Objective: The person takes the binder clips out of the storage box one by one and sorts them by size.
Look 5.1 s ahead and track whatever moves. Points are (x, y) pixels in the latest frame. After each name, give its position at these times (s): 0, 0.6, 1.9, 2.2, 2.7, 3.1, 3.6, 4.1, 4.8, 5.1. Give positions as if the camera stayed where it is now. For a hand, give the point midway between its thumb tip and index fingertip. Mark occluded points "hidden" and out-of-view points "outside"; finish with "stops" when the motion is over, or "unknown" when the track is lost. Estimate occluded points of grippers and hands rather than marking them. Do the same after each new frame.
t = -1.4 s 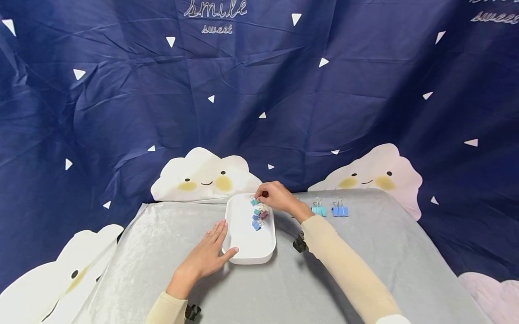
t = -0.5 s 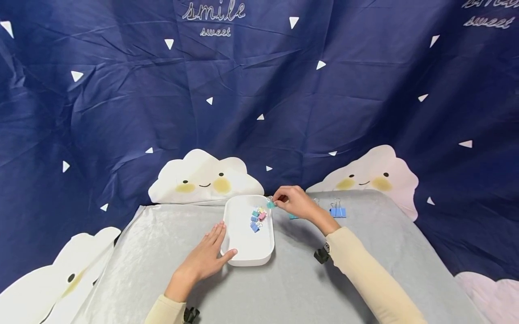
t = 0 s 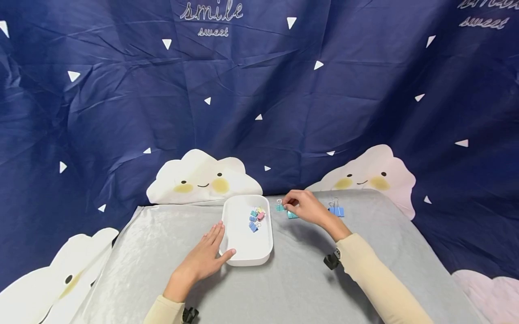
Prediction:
medium teal binder clip: (280, 207) (290, 216) (296, 226) stops
right hand: (289, 206) (301, 216) (306, 225) (305, 224) (305, 224) (305, 223) (305, 216) (281, 203) (260, 214) (266, 220)

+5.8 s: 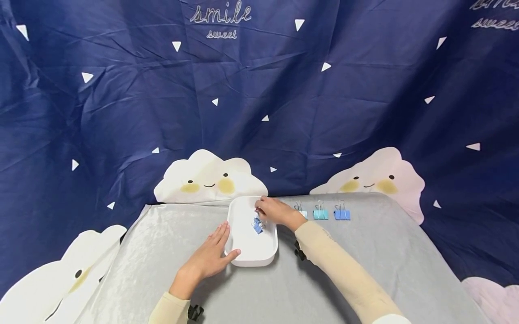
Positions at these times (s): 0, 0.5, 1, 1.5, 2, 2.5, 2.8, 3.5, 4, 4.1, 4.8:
pink binder clip: (260, 212) (263, 209) (262, 207) (265, 206) (271, 206) (286, 206) (298, 210) (318, 222) (323, 226) stops
right hand: (265, 212) (266, 209) (266, 206) (271, 204) (279, 203) (294, 205) (307, 208) (327, 221) (331, 226) stops

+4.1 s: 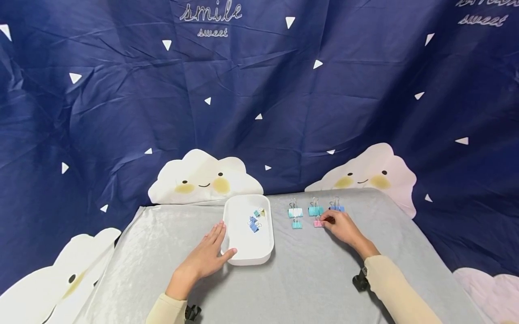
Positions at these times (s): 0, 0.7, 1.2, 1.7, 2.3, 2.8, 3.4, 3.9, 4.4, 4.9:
right hand: (327, 222) (327, 222) (329, 216) (312, 206) (278, 201) (256, 205) (252, 228) (260, 221) stops

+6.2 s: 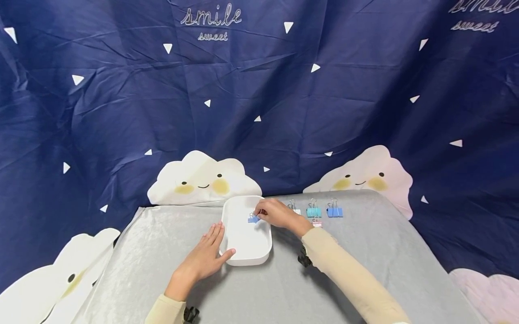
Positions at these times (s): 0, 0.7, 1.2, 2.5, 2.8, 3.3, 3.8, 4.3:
medium blue binder clip: (255, 218) (269, 213) (284, 211) (326, 216) (334, 221) (337, 223) stops
right hand: (263, 215) (276, 210) (293, 209) (335, 214) (343, 218) (345, 221) (347, 222) (349, 218)

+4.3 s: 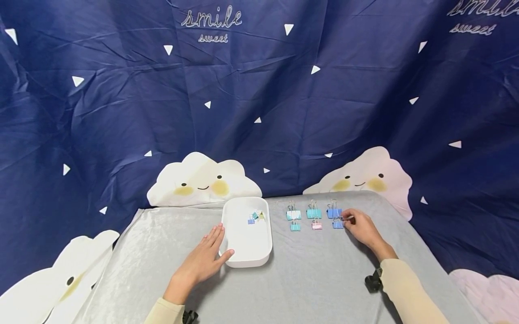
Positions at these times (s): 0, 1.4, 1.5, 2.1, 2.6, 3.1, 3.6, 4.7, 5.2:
small teal binder clip: (255, 216) (255, 216) (255, 216) hidden hidden (255, 213) (257, 208) (258, 204) (265, 205)
right hand: (349, 219) (251, 205) (249, 207) (260, 224) (261, 218) (261, 215) (260, 208) (263, 204) (269, 203)

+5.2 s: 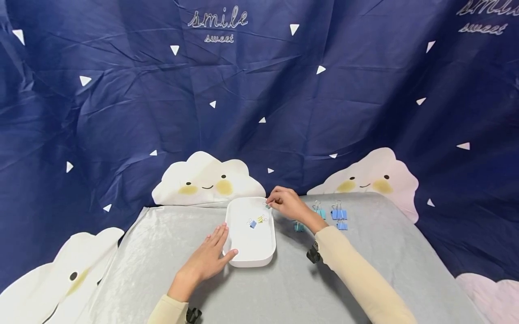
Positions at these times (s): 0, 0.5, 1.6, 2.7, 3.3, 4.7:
small teal binder clip: (268, 205) (278, 208) (298, 233) (300, 240) (300, 241) hidden
right hand: (273, 203) (285, 207) (305, 229) (308, 239) (309, 239) (255, 210)

